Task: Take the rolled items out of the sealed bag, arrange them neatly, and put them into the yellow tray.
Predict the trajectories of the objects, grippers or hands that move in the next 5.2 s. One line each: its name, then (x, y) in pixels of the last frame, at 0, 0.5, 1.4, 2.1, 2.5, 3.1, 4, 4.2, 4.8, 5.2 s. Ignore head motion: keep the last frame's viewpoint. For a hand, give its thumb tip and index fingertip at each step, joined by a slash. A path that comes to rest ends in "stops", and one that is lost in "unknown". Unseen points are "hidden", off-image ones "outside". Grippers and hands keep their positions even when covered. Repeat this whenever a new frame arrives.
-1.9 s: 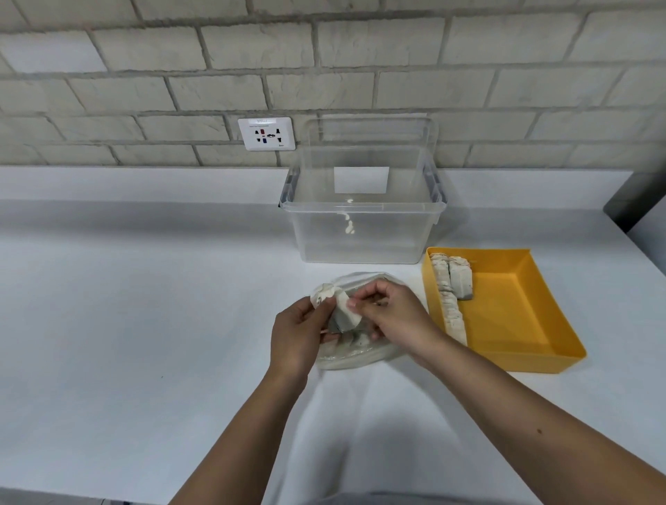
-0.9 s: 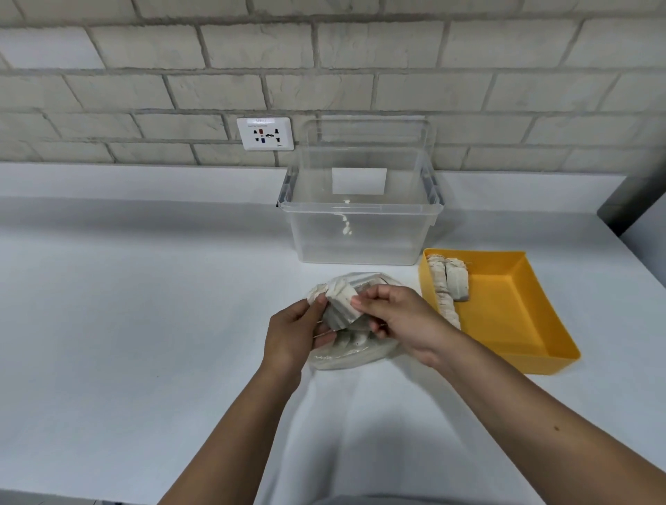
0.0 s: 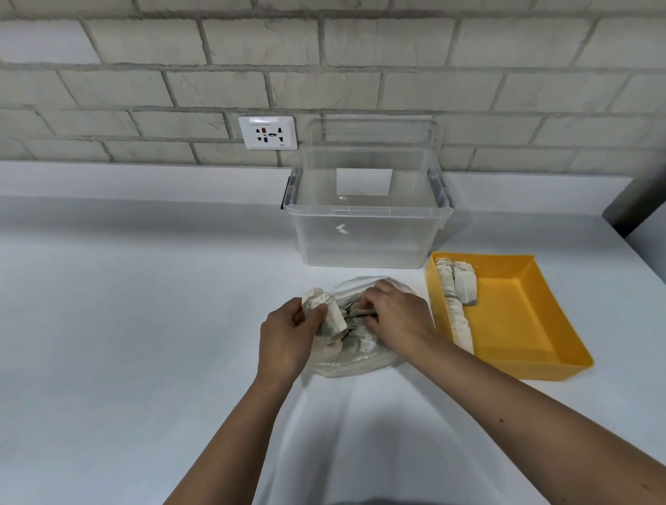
bunch of white tea bags: (326, 311) (365, 307) (427, 303) (439, 304) (442, 301) (438, 306) (432, 306) stops
white tea bag: hidden (406, 289) (467, 290) hidden hidden hidden hidden hidden hidden hidden
white tea bag: hidden hidden hidden hidden hidden (454, 311) (470, 296) (468, 298) hidden hidden
white tea bag: hidden hidden hidden hidden hidden hidden hidden hidden (482, 286) (474, 312)
left hand: (321, 304)/(319, 319) (361, 297)/(361, 307) (421, 296)/(425, 294) (436, 291)/(441, 299) (440, 298)/(443, 301) (439, 300)/(447, 309) (425, 300)/(432, 305) (424, 301)/(433, 305) (434, 298)/(435, 311) (422, 295)/(432, 307)
right hand: (363, 313)/(361, 301) (409, 293)/(417, 292) (472, 286)/(476, 286) (443, 299)/(455, 301) (454, 298)/(454, 299) (457, 292)/(455, 287) (476, 284)/(479, 284) (473, 288)/(478, 286) (486, 281)/(491, 281) (479, 308)/(484, 307)

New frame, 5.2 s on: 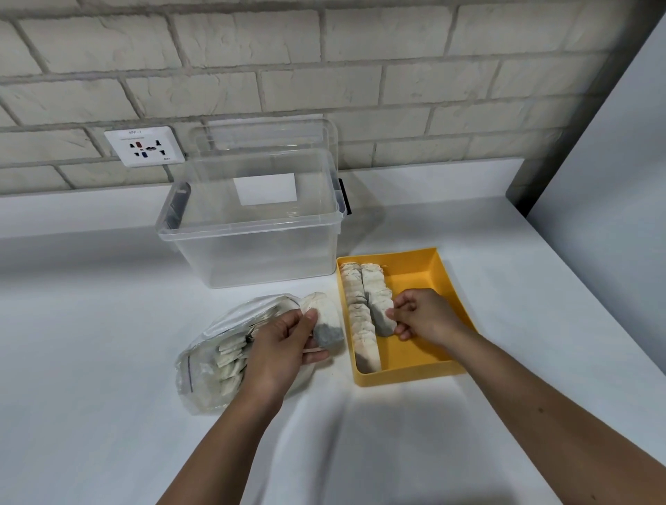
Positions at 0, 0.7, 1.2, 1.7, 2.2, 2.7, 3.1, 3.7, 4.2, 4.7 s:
bunch of white tea bags: (325, 321) (324, 324) (328, 321) (329, 315) (329, 322) (350, 316) (394, 318) (383, 321) stops
left hand: (314, 312)/(327, 323) (315, 316)/(325, 329) (324, 312)/(324, 326) (322, 307)/(331, 316) (320, 311)/(327, 318) (340, 306)/(344, 308) (338, 328)/(337, 319) (338, 330)/(339, 321) (233, 350)/(237, 344) (249, 382)/(248, 353)
right hand: (387, 310)/(392, 309) (385, 295)/(389, 295) (361, 295)/(368, 295) (400, 303)/(406, 303) (387, 304)/(392, 307) (353, 311)/(359, 301) (396, 315)/(402, 319) (384, 314)/(398, 309) (293, 340)/(295, 333) (274, 343)/(274, 342)

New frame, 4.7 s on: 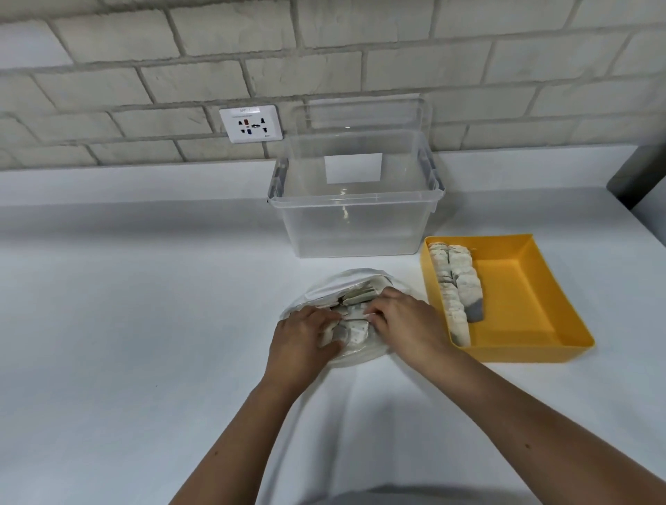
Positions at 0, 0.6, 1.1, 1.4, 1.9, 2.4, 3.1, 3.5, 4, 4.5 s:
bunch of white tea bags: hidden (314, 311) (290, 314) (317, 319) (317, 314) (308, 317) (325, 315) (323, 320) (305, 313) (332, 321)
white tea bag: hidden hidden (348, 322) (345, 303) hidden hidden hidden hidden hidden hidden
white tea bag: hidden hidden hidden hidden hidden (347, 326) (329, 312) hidden hidden hidden
white tea bag: hidden hidden hidden hidden hidden hidden hidden hidden (363, 308) (341, 312)
left hand: (343, 342)/(341, 316) (307, 305)/(307, 312) (290, 302)/(300, 304) (304, 299)/(320, 311) (314, 299)/(324, 307) (303, 301)/(310, 303) (313, 296)/(327, 308) (314, 303)/(322, 302) (289, 296)/(299, 300) (319, 297)/(331, 309)
right hand: (367, 310)/(364, 310) (343, 324)/(345, 323) (358, 325)/(359, 324) (356, 300)/(361, 299) (343, 317)/(346, 313) (357, 327)/(360, 325) (339, 316)/(346, 315) (358, 321)/(362, 312) (364, 302)/(368, 300) (343, 310)/(347, 310)

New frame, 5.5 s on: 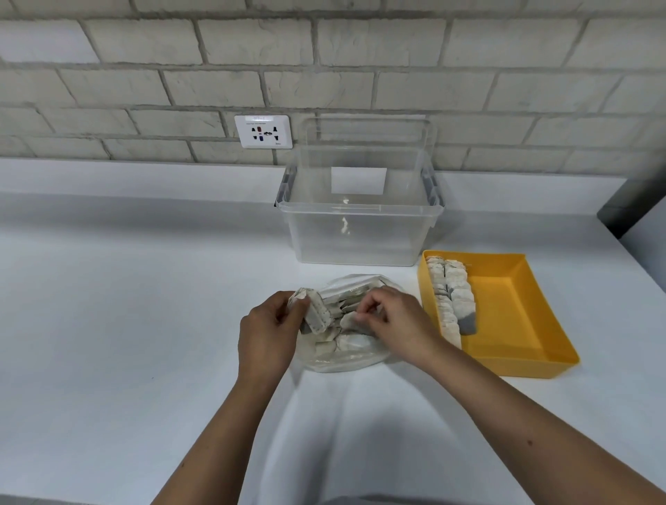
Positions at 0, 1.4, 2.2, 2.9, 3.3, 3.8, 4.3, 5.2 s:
bunch of white tea bags: (313, 311) (433, 312) (450, 315) (440, 312) (450, 314) (445, 317) stops
white tea bag: (354, 322) (467, 323) hidden hidden hidden hidden hidden hidden
white tea bag: hidden hidden (461, 312) (469, 330) hidden hidden hidden hidden
white tea bag: hidden hidden hidden hidden hidden (460, 304) (486, 299) (472, 338)
white tea bag: hidden hidden hidden hidden hidden (545, 330) (545, 330) (510, 340)
left hand: (299, 298)/(307, 310) (420, 298)/(427, 306) (441, 300)/(446, 310) (428, 301)/(434, 308) (438, 301)/(440, 309) (436, 296)/(444, 306) (431, 299)/(438, 307) (433, 301)/(440, 307)
right hand: (355, 316)/(360, 315) (474, 313)/(480, 313) (465, 309)/(467, 306) (475, 329)/(482, 331) (458, 308)/(467, 309) (467, 300)/(475, 305) (489, 295)/(499, 299) (491, 348)/(498, 338)

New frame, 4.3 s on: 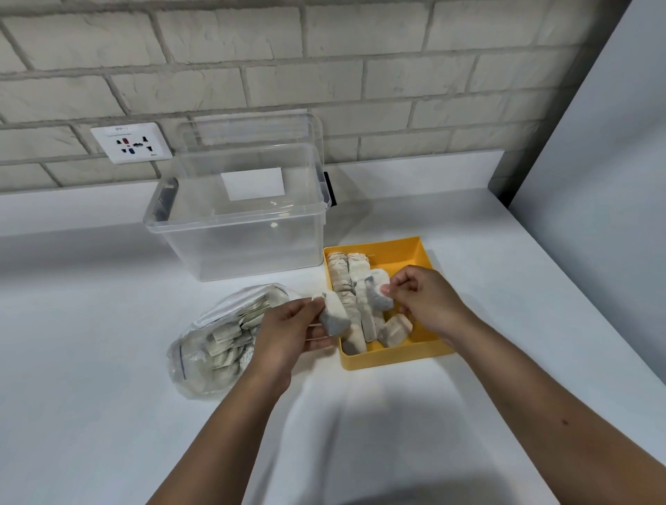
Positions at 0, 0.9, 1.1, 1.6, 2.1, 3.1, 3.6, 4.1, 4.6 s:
bunch of white tea bags: (333, 313) (334, 317) (330, 317) (331, 318) (353, 307) (376, 331) stops
white tea bag: (379, 291) (376, 330) (376, 330) hidden hidden hidden hidden hidden hidden
white tea bag: (395, 330) (399, 329) (405, 325) (384, 333) (380, 335) hidden hidden hidden hidden
left hand: (321, 302)/(331, 308) (323, 304)/(331, 309) (318, 302)/(327, 308) (321, 303)/(330, 309) (344, 292)/(350, 296) (333, 321)/(333, 313) (228, 304)/(235, 298) (227, 367)/(232, 350) (246, 387)/(231, 343)
right hand: (380, 286)/(389, 289) (395, 336)/(403, 323) (405, 325)/(410, 314) (381, 328)/(379, 317) (349, 312)/(360, 311) (375, 334)/(389, 322) (317, 314)/(319, 319) (262, 358)/(258, 351) (260, 373)/(264, 349)

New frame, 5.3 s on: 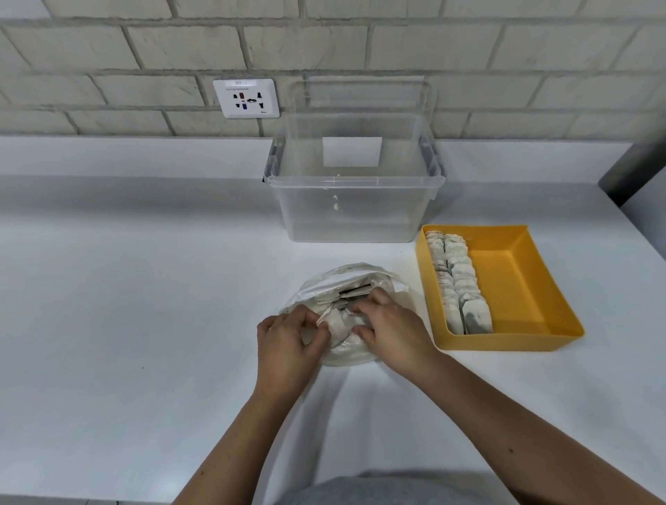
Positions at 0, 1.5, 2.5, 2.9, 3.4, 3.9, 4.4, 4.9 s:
bunch of white tea bags: (334, 324) (330, 326) (332, 311) (329, 308) (390, 305) (467, 290) (464, 292) (460, 288)
white tea bag: hidden hidden hidden hidden (438, 305) (497, 256) (478, 252) (483, 247)
left hand: (325, 323)/(320, 331) (320, 315)/(320, 324) (321, 304)/(327, 301) (317, 296)/(322, 294) (375, 294)/(382, 294) (456, 279)/(463, 278) (453, 283)/(459, 281) (449, 281)/(449, 273)
right hand: (354, 323)/(348, 304) (360, 326)/(360, 323) (359, 310)/(356, 301) (360, 303)/(360, 303) (450, 296)/(445, 301) (508, 241)/(504, 246) (492, 240)/(486, 245) (489, 234)/(499, 227)

